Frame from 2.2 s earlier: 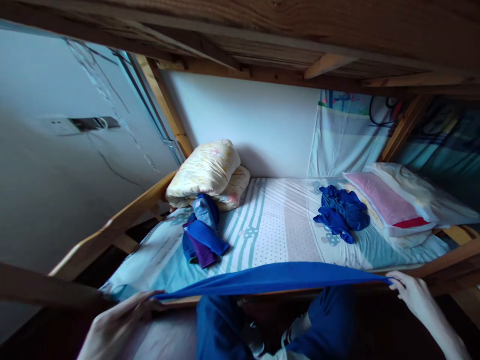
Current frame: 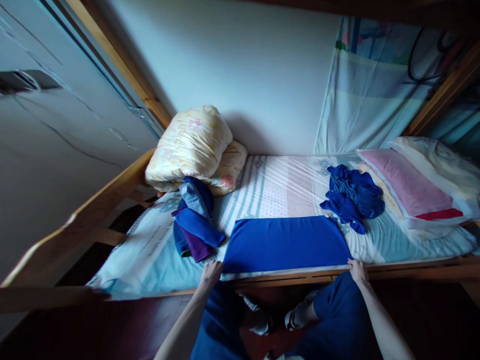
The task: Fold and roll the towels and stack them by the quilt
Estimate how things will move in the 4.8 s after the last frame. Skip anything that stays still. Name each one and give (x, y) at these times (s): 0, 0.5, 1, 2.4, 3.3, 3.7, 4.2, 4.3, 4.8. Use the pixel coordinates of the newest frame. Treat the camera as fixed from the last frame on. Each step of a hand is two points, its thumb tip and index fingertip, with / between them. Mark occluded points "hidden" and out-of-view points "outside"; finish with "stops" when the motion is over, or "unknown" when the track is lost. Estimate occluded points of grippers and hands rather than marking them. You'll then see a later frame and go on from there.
blue towel: (286, 244) (278, 233) stops
left hand: (219, 269)/(223, 269) (260, 252)/(257, 242) stops
right hand: (352, 265)/(345, 260) (345, 266)/(340, 259) (255, 246)/(254, 234) (340, 218)/(338, 214) (338, 218)/(336, 217) (315, 231)/(316, 221) (326, 234)/(328, 224) (328, 243)/(330, 232) (337, 238)/(341, 230)

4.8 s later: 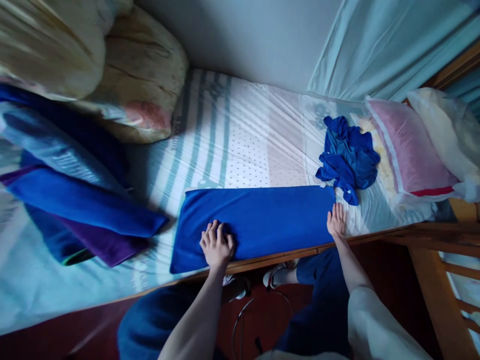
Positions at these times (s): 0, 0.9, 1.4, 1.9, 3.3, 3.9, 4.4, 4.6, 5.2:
blue towel: (258, 222) (258, 222) (258, 222) (258, 222) (258, 222) (258, 222) (258, 222) (277, 228) (289, 240)
left hand: (228, 234)/(224, 222) (229, 234)/(225, 218) (199, 234)/(199, 217) (237, 223)/(238, 208) (222, 230)/(218, 213) (222, 231)/(218, 213) (267, 203)/(270, 196) (274, 195)/(275, 193) (268, 192)/(274, 192)
right hand: (329, 212)/(333, 203) (251, 224)/(254, 208) (251, 224)/(253, 209) (251, 225)/(253, 209) (328, 212)/(334, 207) (269, 251)/(267, 257) (270, 250)/(272, 254) (273, 248)/(274, 251) (280, 257)/(280, 257)

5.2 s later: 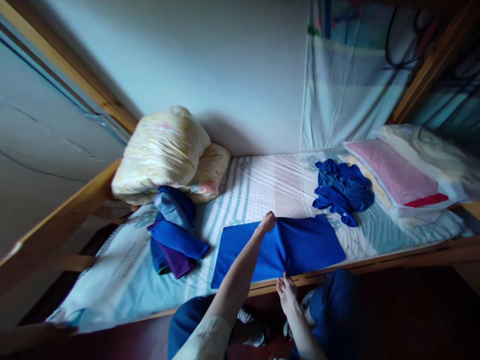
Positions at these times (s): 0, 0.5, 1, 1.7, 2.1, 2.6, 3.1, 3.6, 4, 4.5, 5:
blue towel: (279, 247) (278, 267) (274, 271) (268, 260) (272, 294) (268, 249) (268, 226) (272, 243) stops
left hand: (272, 221)/(277, 221) (265, 221)/(268, 219) (230, 247)/(234, 236) (196, 262)/(206, 243) (196, 286)/(201, 272) (219, 227)/(216, 223) (230, 254)/(234, 251) unknown
right hand: (281, 272)/(284, 276) (309, 276)/(310, 276) (322, 239)/(325, 226) (316, 249)/(318, 235) (324, 272)/(323, 258) (298, 219)/(300, 216) (295, 244)/(295, 240) (297, 268)/(296, 266) (298, 270)/(297, 268) (292, 245)/(291, 243) (287, 223)/(287, 220)

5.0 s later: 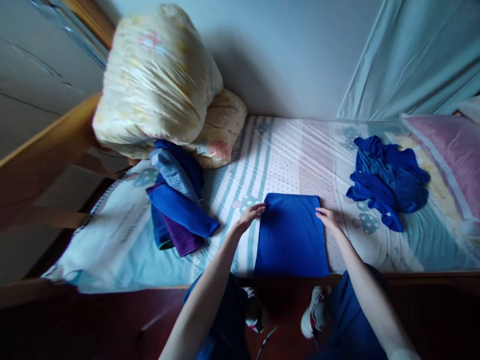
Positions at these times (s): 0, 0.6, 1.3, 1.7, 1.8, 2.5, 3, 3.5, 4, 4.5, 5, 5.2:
left hand: (265, 207)/(267, 205) (266, 202)/(267, 199) (276, 203)/(273, 193) (279, 206)/(272, 193) (280, 206)/(272, 194) (266, 261)/(261, 246) (257, 264)/(255, 264) (261, 265)/(259, 267) (257, 277)/(258, 269) (262, 265)/(261, 261) (259, 259)/(257, 260) (258, 257)/(258, 258)
right hand: (314, 213)/(313, 209) (316, 203)/(315, 199) (308, 204)/(309, 194) (303, 208)/(309, 195) (302, 207)/(308, 195) (316, 250)/(317, 237) unknown

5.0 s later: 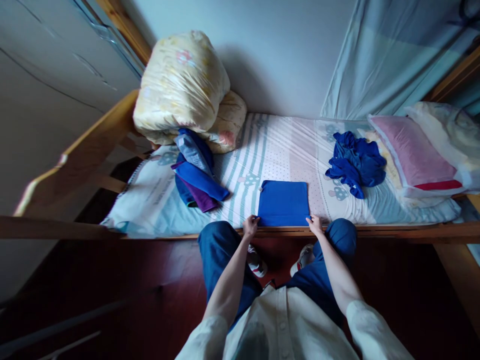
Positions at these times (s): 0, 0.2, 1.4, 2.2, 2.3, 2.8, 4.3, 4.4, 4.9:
left hand: (259, 216)/(257, 218) (258, 216)/(258, 217) (258, 216)/(259, 213) (265, 221)/(269, 217) (264, 221)/(269, 217) (264, 227)/(268, 225) (258, 216)/(259, 217) stops
right hand: (306, 217)/(306, 218) (306, 217)/(306, 218) (310, 215)/(308, 214) (301, 221)/(296, 217) (301, 220)/(296, 218) (305, 225)/(300, 225) (305, 216)/(305, 219) stops

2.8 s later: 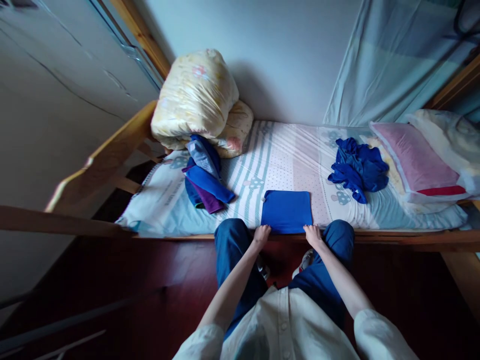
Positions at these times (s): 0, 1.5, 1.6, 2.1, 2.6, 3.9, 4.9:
left hand: (267, 230)/(271, 228) (262, 219)/(262, 220) (261, 220)/(262, 221) (262, 220)/(261, 221) (261, 220)/(261, 221) (268, 227)/(272, 217) (263, 230)/(268, 222)
right hand: (307, 229)/(303, 228) (307, 219)/(308, 223) (307, 220)/(308, 223) (307, 219)/(308, 222) (307, 219)/(308, 223) (303, 226)/(299, 218) (308, 227)/(303, 222)

